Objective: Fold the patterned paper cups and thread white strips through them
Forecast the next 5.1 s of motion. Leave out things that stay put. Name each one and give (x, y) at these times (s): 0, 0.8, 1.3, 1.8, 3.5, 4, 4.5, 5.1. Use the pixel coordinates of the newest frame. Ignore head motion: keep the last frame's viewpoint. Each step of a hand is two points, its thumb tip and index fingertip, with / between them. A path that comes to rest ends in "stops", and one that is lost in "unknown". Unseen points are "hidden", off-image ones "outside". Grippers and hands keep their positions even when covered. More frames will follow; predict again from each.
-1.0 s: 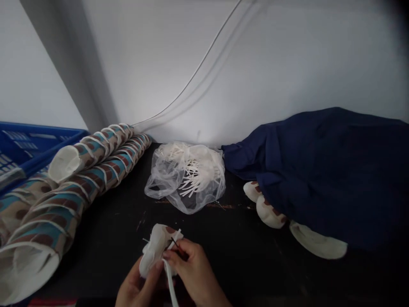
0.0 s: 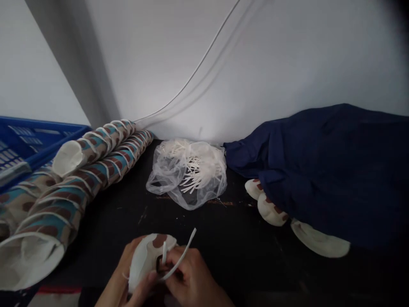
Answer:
patterned cup-shaped shoe upper: (150, 258) (150, 263) (149, 263) (146, 257) (152, 253) (153, 240) (150, 237) (148, 244)
white lace strip: (178, 263) (163, 256) (157, 262) (150, 257) (161, 260) (163, 253) (190, 229) (163, 254)
orange-handled threading tool: (171, 269) (171, 263) (166, 274) (164, 265) (164, 257) hidden hidden (169, 249)
right hand: (166, 274)/(158, 280) (165, 265)/(148, 269) (165, 280)/(159, 290) (173, 266)/(164, 270) (171, 266)/(161, 269) (165, 251)/(160, 257) (163, 242)/(157, 245) (173, 248)/(165, 252)

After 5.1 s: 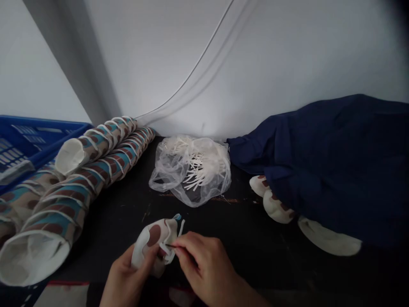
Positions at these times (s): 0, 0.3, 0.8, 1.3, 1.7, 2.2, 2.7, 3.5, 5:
patterned cup-shaped shoe upper: (154, 242) (154, 245) (152, 243) (162, 259) (162, 260) (162, 263) (159, 252) (161, 255) (153, 252)
white lace strip: (169, 252) (169, 257) (162, 254) (173, 255) (177, 257) (177, 259) (174, 247) (170, 246) (158, 249)
orange-handled threading tool: (174, 247) (169, 250) (175, 249) (181, 248) (183, 248) (183, 252) (185, 239) (185, 251) hidden
left hand: (160, 244)/(159, 240) (162, 251)/(159, 237) (158, 248)/(154, 238) (167, 247)/(167, 237) (169, 249)/(170, 238) (169, 250)/(168, 238) (161, 242)/(162, 232) (171, 270)/(166, 268) (165, 264)/(158, 247)
right hand: (178, 247)/(171, 251) (175, 252)/(169, 258) (169, 249)/(167, 256) (173, 252)/(165, 259) (172, 253)/(168, 258) (172, 255)/(173, 260) (181, 245)/(177, 243) (178, 258)/(181, 267) (169, 267)/(161, 269)

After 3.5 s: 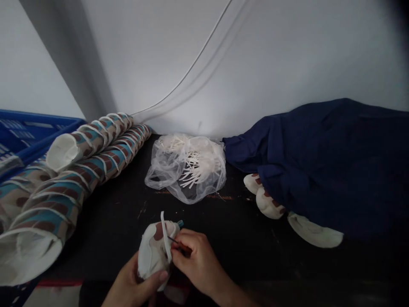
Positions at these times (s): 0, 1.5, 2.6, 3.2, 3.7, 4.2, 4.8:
patterned cup-shaped shoe upper: (157, 250) (148, 247) (150, 244) (146, 253) (150, 257) (149, 257) (146, 255)
white lace strip: (166, 241) (154, 245) (163, 239) (166, 259) (158, 267) (159, 266) (159, 281)
orange-handled threading tool: (181, 246) hidden (172, 253) (176, 240) (168, 270) (167, 269) (162, 268)
left hand: (167, 264)/(161, 263) (160, 259)/(153, 243) (159, 251)/(153, 229) (144, 247)/(148, 234) (148, 261)/(150, 240) (152, 264)/(154, 247) (148, 259)/(148, 250)
right hand: (174, 252)/(176, 261) (164, 261)/(157, 263) (164, 263)/(162, 262) (161, 253)/(160, 244) (158, 275)/(165, 283) (160, 272)/(167, 282) (162, 268)/(162, 286)

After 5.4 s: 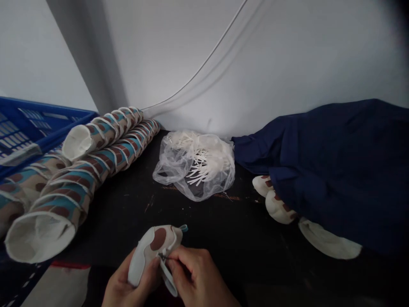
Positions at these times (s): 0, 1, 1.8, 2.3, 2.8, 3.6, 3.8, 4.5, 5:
patterned cup-shaped shoe upper: (153, 250) (153, 239) (155, 237) (149, 231) (165, 243) (168, 242) (167, 242) (164, 239) (158, 235)
white lace strip: (167, 274) (162, 268) (167, 265) hidden hidden (173, 255) (172, 252) (169, 242) (163, 239)
orange-handled threading tool: (167, 258) hidden hidden (189, 239) (171, 239) (168, 217) (173, 230) (164, 206) (168, 200)
right hand: (171, 261)/(170, 279) (161, 257)/(164, 268) (168, 254)/(168, 261) (182, 243)/(178, 246) (174, 244)/(165, 242) (168, 221)/(163, 221) (173, 237)/(159, 235) (167, 208)/(165, 209) (160, 207)/(158, 201)

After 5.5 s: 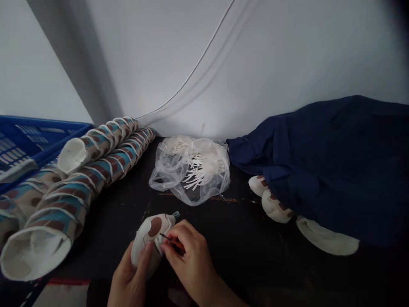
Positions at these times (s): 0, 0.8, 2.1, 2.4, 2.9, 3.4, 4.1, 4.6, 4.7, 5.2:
patterned cup-shaped shoe upper: (152, 241) (148, 240) (149, 249) (148, 248) (150, 248) (158, 230) (153, 240) (153, 241) (153, 241) (145, 239)
white lace strip: (159, 244) (156, 242) (158, 246) (157, 247) (159, 243) (168, 229) (165, 239) (166, 239) (166, 238) (157, 240)
orange-handled threading tool: (174, 243) (166, 239) (169, 240) (169, 240) (176, 238) (181, 239) (178, 242) (178, 243) (177, 243) (165, 260)
left hand: (152, 240)/(151, 225) (151, 238)/(150, 226) (152, 240)/(154, 230) (151, 239)/(152, 227) (143, 231)/(155, 225) (149, 255)/(158, 251) (157, 248)/(162, 245) (163, 256)/(160, 246) (163, 254)/(159, 246) (155, 248)/(151, 246)
right hand: (164, 245)/(161, 243) (157, 246)/(161, 250) (163, 248)/(159, 253) (161, 252)/(163, 258) (163, 252)/(164, 252) (170, 242)/(169, 246) (162, 248)/(167, 251) (161, 246)/(168, 253) (160, 246)/(167, 253) (169, 263)/(161, 265)

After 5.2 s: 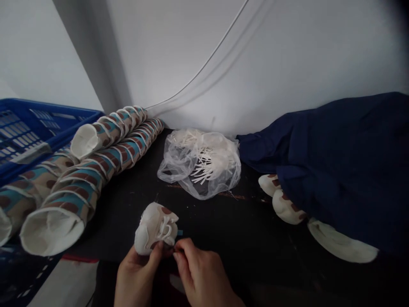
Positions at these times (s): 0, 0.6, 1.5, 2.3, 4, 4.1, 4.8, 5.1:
patterned cup-shaped shoe upper: (155, 229) (154, 229) (158, 224) (162, 230) (174, 233) (175, 231) (177, 230) (173, 224)
white lace strip: (167, 230) (167, 230) (172, 224) (167, 230) (174, 226) (175, 225) (178, 236) (173, 232)
orange-handled threading tool: (174, 250) (172, 249) hidden (187, 236) hidden hidden hidden hidden
left hand: (166, 238)/(160, 235) (162, 240)/(158, 234) (159, 242)/(161, 231) (166, 236)/(166, 231) (153, 233)/(155, 218) unknown
right hand: (178, 254)/(171, 255) (177, 252)/(173, 264) (162, 238)/(166, 247) (186, 242)/(179, 245) (188, 242)/(179, 244) (184, 253)/(176, 251) (190, 234)/(185, 238) (184, 239)/(178, 238)

